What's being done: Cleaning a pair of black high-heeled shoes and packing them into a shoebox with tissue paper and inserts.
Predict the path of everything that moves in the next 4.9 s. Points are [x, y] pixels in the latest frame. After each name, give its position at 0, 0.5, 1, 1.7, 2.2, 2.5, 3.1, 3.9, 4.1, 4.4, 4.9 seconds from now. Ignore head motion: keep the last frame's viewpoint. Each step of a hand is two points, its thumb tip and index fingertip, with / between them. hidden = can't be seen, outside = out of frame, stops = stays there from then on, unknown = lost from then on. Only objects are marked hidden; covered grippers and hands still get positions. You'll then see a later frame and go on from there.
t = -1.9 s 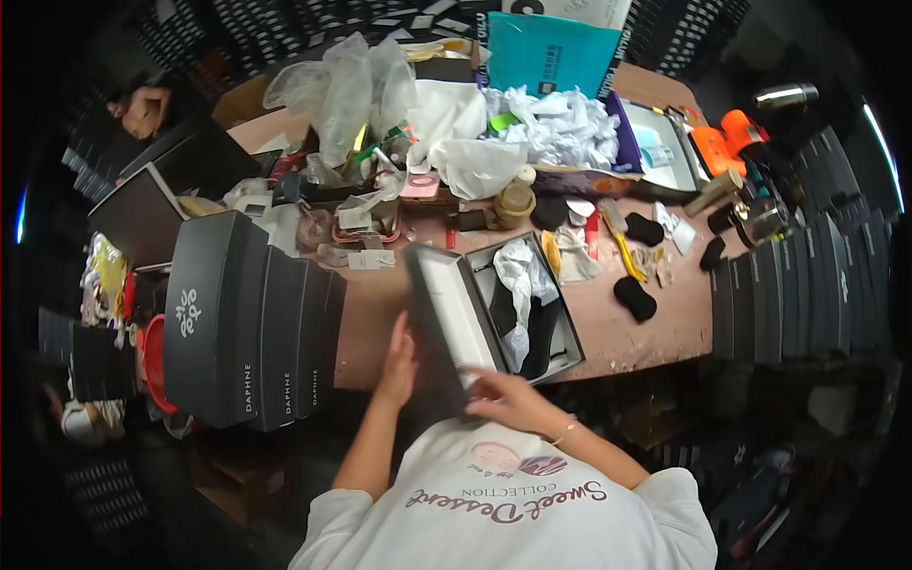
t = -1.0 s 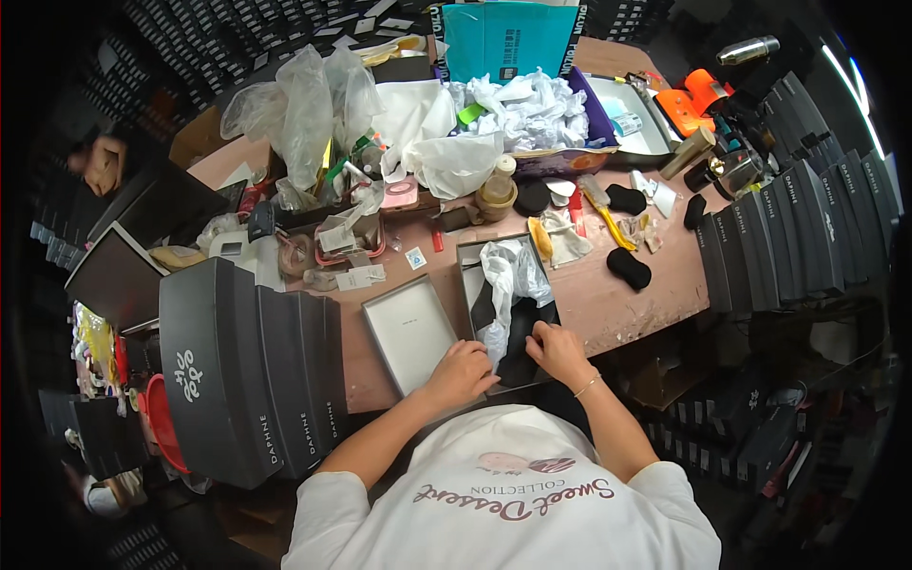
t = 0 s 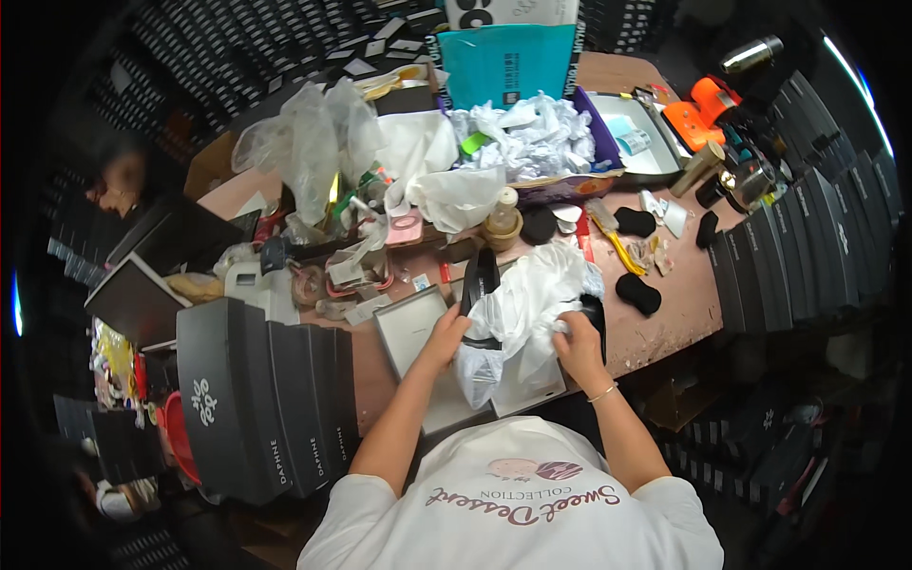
black high-heeled shoe with buckle: [480, 306] [427, 344] [418, 368] [539, 340] [570, 323] [509, 377] [484, 404] [460, 408] [451, 409] [430, 409] [437, 352]
white tissue paper sheet: [533, 302] [461, 361] [507, 351] [487, 362] [520, 349] [529, 367] stops
translucent white toe wrap: [479, 373] [393, 420] [395, 436] [543, 276] [589, 278] [509, 314] [477, 346] [484, 341] [470, 337] [479, 314] [486, 336]
left hand: [468, 320]/[475, 303] [426, 344]/[442, 321] [393, 366]/[417, 361] [491, 380]/[494, 356] [513, 357]/[513, 331] [483, 346]/[503, 349] [462, 375]/[486, 371] [444, 385]/[482, 399] [442, 390]/[466, 399] [420, 401]/[436, 393] [442, 357]/[423, 328]
right hand: [557, 333]/[559, 320] [492, 348]/[505, 320] [501, 373]/[504, 372] [532, 384]/[523, 360] [547, 386]/[554, 360] [500, 401]/[505, 384] [485, 372]/[487, 367] [526, 315]/[527, 316] [507, 316]/[513, 316] [513, 278]/[517, 276] [526, 330]/[529, 322]

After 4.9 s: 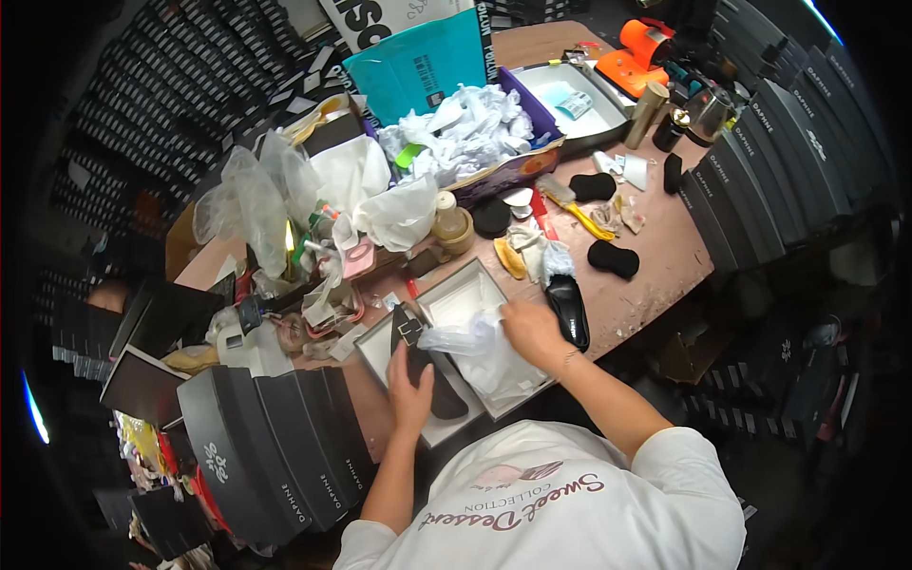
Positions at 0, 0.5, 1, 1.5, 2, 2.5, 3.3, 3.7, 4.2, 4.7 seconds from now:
black high-heeled shoe with buckle: [566, 304] [541, 355] [512, 377] [502, 389] [471, 386] [445, 388] [497, 373] [509, 363] [506, 368] [472, 374]
translucent white toe wrap: [465, 339] [444, 335] stops
translucent white toe wrap: [557, 261] [508, 297] [485, 323] [492, 308] [484, 288] [483, 315] [472, 311] stops
left hand: [428, 368]/[403, 344] [517, 331]/[525, 326] [495, 356]/[496, 348] [485, 359]/[517, 364] [449, 367]/[498, 365] [417, 375]/[465, 371] [478, 368]/[515, 362] [490, 360]/[528, 360] [485, 368]/[524, 366] [451, 371]/[490, 361]
right hand: [506, 324]/[508, 316] [569, 369]/[551, 337] [505, 348]/[502, 339] [500, 293]/[496, 274] [523, 298]/[523, 292] [498, 340]/[501, 336] [513, 330]/[503, 295] [533, 322]/[521, 298] [535, 314]/[525, 303] [501, 374]/[501, 334]

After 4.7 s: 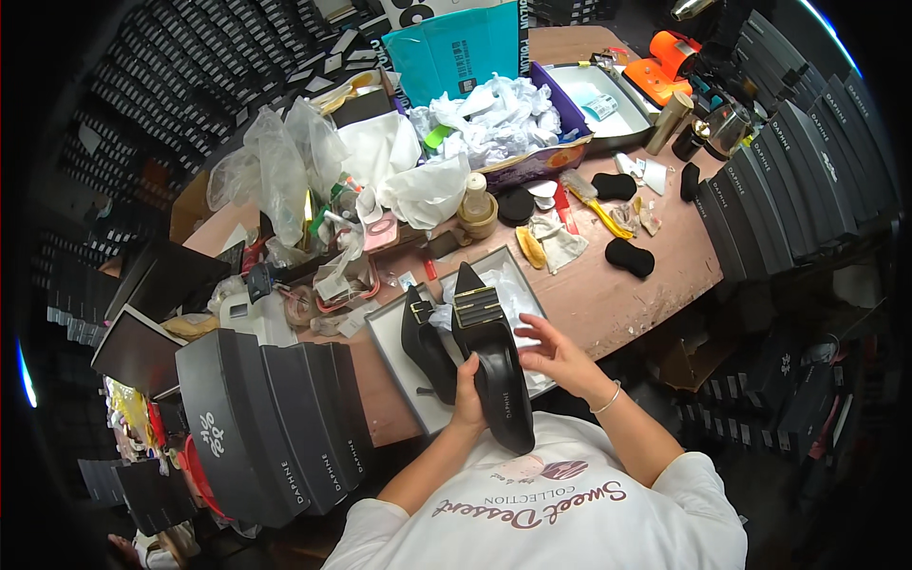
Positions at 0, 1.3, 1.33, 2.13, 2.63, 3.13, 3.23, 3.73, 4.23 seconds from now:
black high-heeled shoe with buckle: [492, 356] [488, 444] [487, 447] [470, 463] [469, 461] [466, 457] [457, 453] [456, 383] [466, 427]
black polishing sponge: [628, 258] [534, 397] [530, 401] [515, 426] [534, 435] [498, 424] [499, 422] [506, 364] [493, 405]
left hand: [470, 354]/[508, 346] [518, 359]/[545, 373] [517, 360]/[545, 377] [494, 382]/[524, 386] [492, 382]/[522, 390] [490, 377]/[520, 378] [466, 371]/[496, 369] [372, 328]/[393, 310] [401, 388]/[428, 370]
right hand: [520, 359]/[519, 319] [562, 416]/[546, 391] [550, 424]/[533, 405] [536, 448]/[521, 435] [550, 449]/[531, 432] [514, 448]/[492, 438] [519, 443]/[501, 433] [517, 377]/[513, 341] [507, 425]/[493, 408]

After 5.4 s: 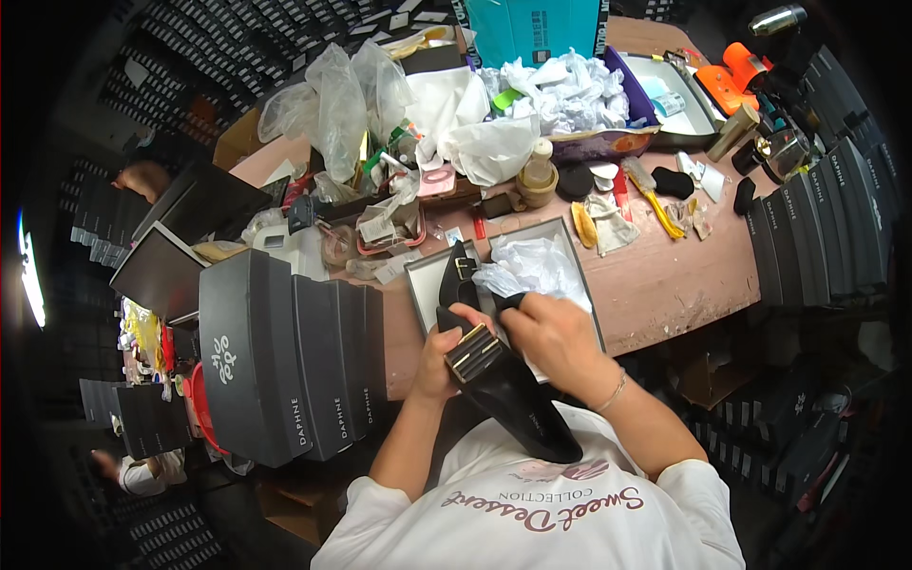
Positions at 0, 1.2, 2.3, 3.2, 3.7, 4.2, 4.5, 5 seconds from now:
black high-heeled shoe with buckle: [506, 385] [510, 296] [520, 359] [507, 365] [475, 359] [494, 345] [493, 341] [438, 324]
black polishing sponge: [513, 308] [593, 287] [535, 337] [559, 258] [491, 421] [490, 388] [487, 358] [510, 372]
left hand: [454, 333]/[480, 324] [490, 268]/[514, 263] [504, 313]/[545, 313] [468, 330]/[534, 298] [430, 326]/[484, 301] [452, 335]/[508, 333] [448, 317]/[505, 320] [399, 310]/[456, 305]
right hand: [521, 337]/[517, 327] [597, 304]/[597, 277] [526, 326]/[537, 323] [565, 257]/[561, 252] [494, 432]/[476, 426] [504, 402]/[489, 391] [500, 372]/[487, 360] [524, 388]/[512, 376]

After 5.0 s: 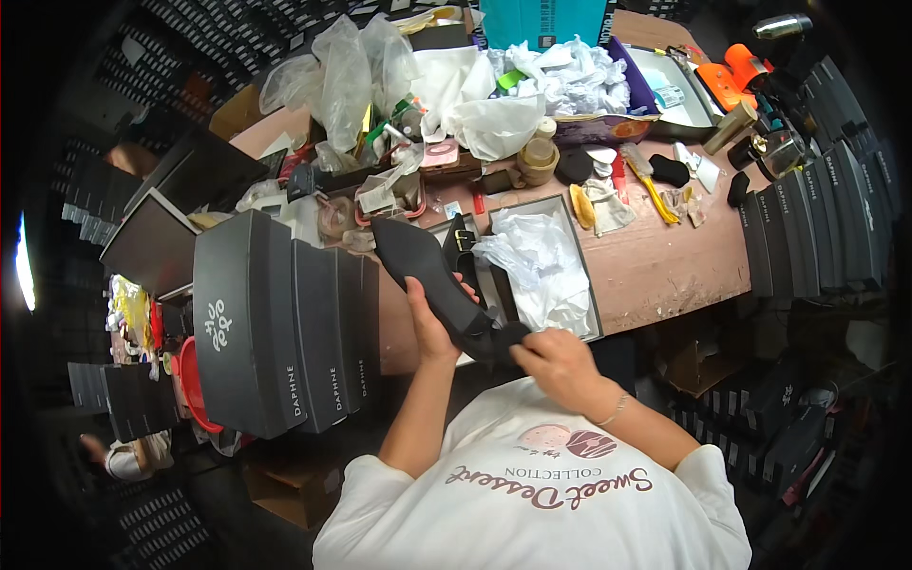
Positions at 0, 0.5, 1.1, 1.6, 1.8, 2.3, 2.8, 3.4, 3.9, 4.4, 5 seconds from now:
black high-heeled shoe with buckle: [439, 292] [481, 281] [547, 256] stops
black high-heeled shoe with buckle: [460, 249] [460, 249] [460, 249] [435, 322] [468, 315] [504, 329] [513, 306] [541, 298] [535, 305] [510, 308] [502, 304]
black polishing sponge: [510, 342] [501, 358] [581, 269] [577, 278] [562, 294] [610, 268] [615, 255] stops
small yellow cleaning pad: [691, 204] [691, 204] [691, 204] [691, 204] [691, 204] [691, 204] [691, 204] [685, 200] [677, 184] [608, 163] [536, 122]
left hand: [401, 276]/[458, 274] [432, 288]/[507, 285] [520, 287]/[500, 269] [436, 287]/[456, 283] [473, 308]/[503, 316] [502, 299]/[513, 285] [455, 277]/[502, 271] [491, 265]/[530, 274] [489, 262]/[529, 262] [475, 270]/[515, 269] [482, 273]/[513, 272]
right hand: [525, 357]/[513, 344] [520, 359]/[504, 351] [590, 270]/[589, 261] [584, 284]/[579, 275] [570, 300]/[566, 290] [610, 270]/[616, 256] [611, 213]/[614, 209] [684, 214]/[686, 205] [655, 195]/[660, 193] [613, 180]/[614, 171] [533, 149]/[527, 124]

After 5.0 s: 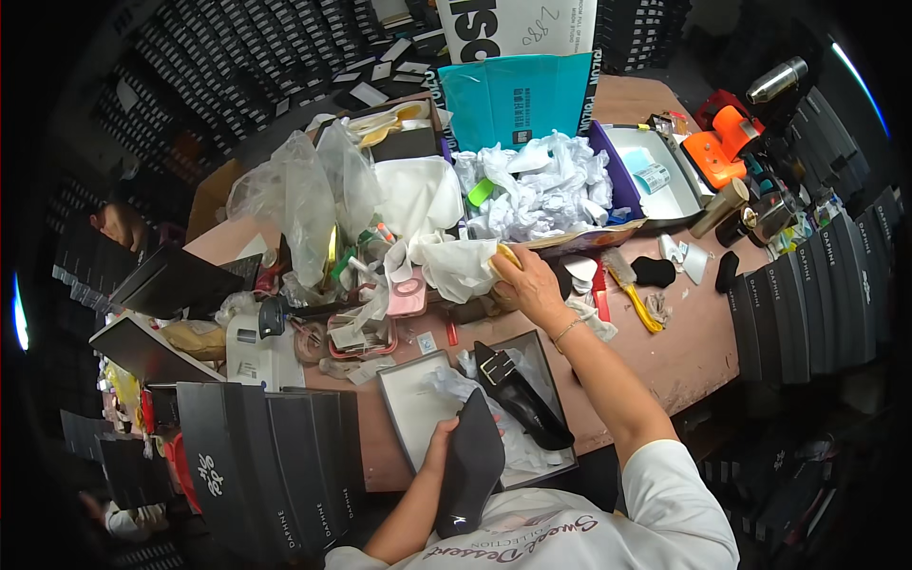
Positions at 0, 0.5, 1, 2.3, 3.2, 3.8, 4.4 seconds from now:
black high-heeled shoe with buckle: [470, 463] [464, 466] [466, 476] [470, 498] stops
small yellow cleaning pad: [507, 256] [584, 259] [531, 274] [471, 473] [472, 538] [484, 444] [504, 450]
small plastic bottle with white cap: [507, 279] [553, 264] [522, 280] stops
left hand: [453, 419]/[486, 409] [446, 424]/[481, 417] [438, 428]/[474, 415] [461, 446]/[492, 430] [454, 456]/[495, 436] [453, 444]/[498, 437] [449, 444]/[493, 435]
right hand: [505, 281]/[498, 256] [574, 265]/[591, 242] [526, 278]/[528, 253] [479, 473]/[483, 470] [477, 522]/[485, 518] [487, 462]/[492, 458] [490, 491]/[495, 488]

